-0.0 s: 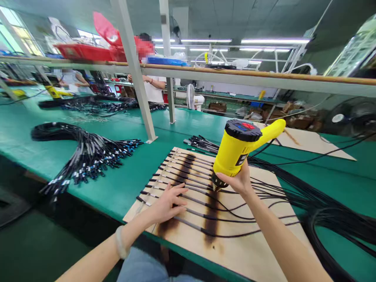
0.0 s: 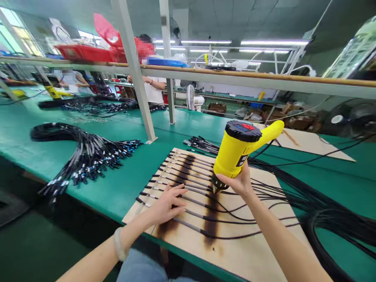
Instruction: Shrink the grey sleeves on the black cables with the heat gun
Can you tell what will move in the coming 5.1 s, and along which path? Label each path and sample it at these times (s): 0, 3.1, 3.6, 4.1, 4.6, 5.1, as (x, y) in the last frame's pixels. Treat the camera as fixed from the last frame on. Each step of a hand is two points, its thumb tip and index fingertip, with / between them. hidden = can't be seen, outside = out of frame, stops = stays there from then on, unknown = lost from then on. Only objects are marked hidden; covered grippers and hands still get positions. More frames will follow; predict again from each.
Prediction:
yellow heat gun: (236, 149) (131, 154) stops
left hand: (184, 210)/(187, 210) (153, 200)/(156, 201) (159, 190)/(161, 192) (165, 182)/(166, 184) (171, 175)/(172, 176) (172, 171)/(177, 170)

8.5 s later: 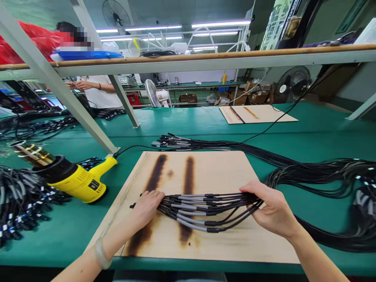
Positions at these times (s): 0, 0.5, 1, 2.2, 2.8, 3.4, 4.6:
bunch of black cables with grey sleeves: (192, 211) (185, 213) (170, 207) (372, 192) hidden hidden hidden
left hand: (152, 203)/(163, 199) (140, 206)/(154, 201) (123, 202)/(142, 194) (154, 205)/(157, 194) (150, 211)/(154, 198) (154, 207)/(157, 194) (155, 204)/(159, 194)
right hand: (253, 199)/(241, 192) (247, 204)/(232, 196) (172, 248)/(180, 184) (315, 164)/(331, 169) (239, 150)/(239, 147) (237, 149)/(240, 149) (212, 161)/(212, 157)

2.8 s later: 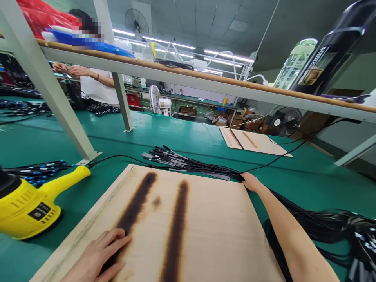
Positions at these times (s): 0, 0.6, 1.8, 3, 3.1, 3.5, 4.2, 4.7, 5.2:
bunch of black cables with grey sleeves: (177, 161) (177, 162) (179, 164) (177, 183) (176, 182) (177, 180) (174, 179) stops
left hand: (118, 261)/(129, 238) (125, 256)/(135, 233) (128, 253)/(138, 234) (138, 245)/(145, 227) (139, 243)/(146, 228) (142, 236)/(141, 233) (152, 165)/(155, 166) (150, 168)/(153, 166) (172, 171)/(171, 175)
right hand: (239, 181)/(239, 176) (237, 179)/(240, 179) (211, 191)/(211, 187) (191, 199)/(196, 183) (184, 200)/(189, 184) (184, 201)/(184, 191) (174, 200)/(181, 189) (180, 194)/(180, 182) (181, 195)/(179, 180)

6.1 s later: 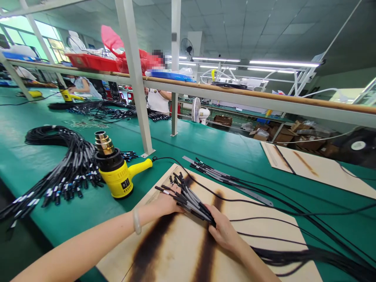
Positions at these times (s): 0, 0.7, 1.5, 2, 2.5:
bunch of black cables with grey sleeves: (192, 203) (189, 216) (186, 215) stops
left hand: (186, 203)/(187, 193) (186, 234)/(196, 205) (177, 222)/(183, 200) (171, 212)/(177, 205) (172, 209)/(179, 205)
right hand: (214, 227)/(204, 205) (211, 241)/(201, 216) (246, 276)/(244, 272) (220, 274)/(222, 278) (205, 246)/(202, 250)

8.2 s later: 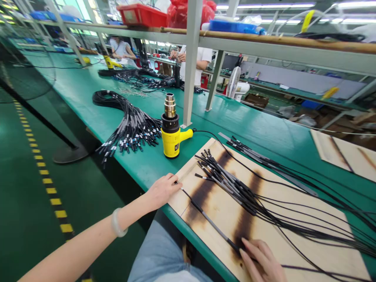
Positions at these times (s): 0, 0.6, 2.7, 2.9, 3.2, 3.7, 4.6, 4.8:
single black cable with grey sleeve: hidden (239, 178) (213, 208) (214, 210) (219, 215) stops
left hand: (172, 187)/(182, 187) (173, 183)/(184, 182) (179, 177)/(187, 181) (179, 179)/(187, 183) (178, 180)/(184, 185) (178, 180)/(185, 184) (210, 176)/(207, 179) (211, 172)/(210, 175)
right hand: (245, 254)/(242, 241) (259, 199)/(257, 197) unknown

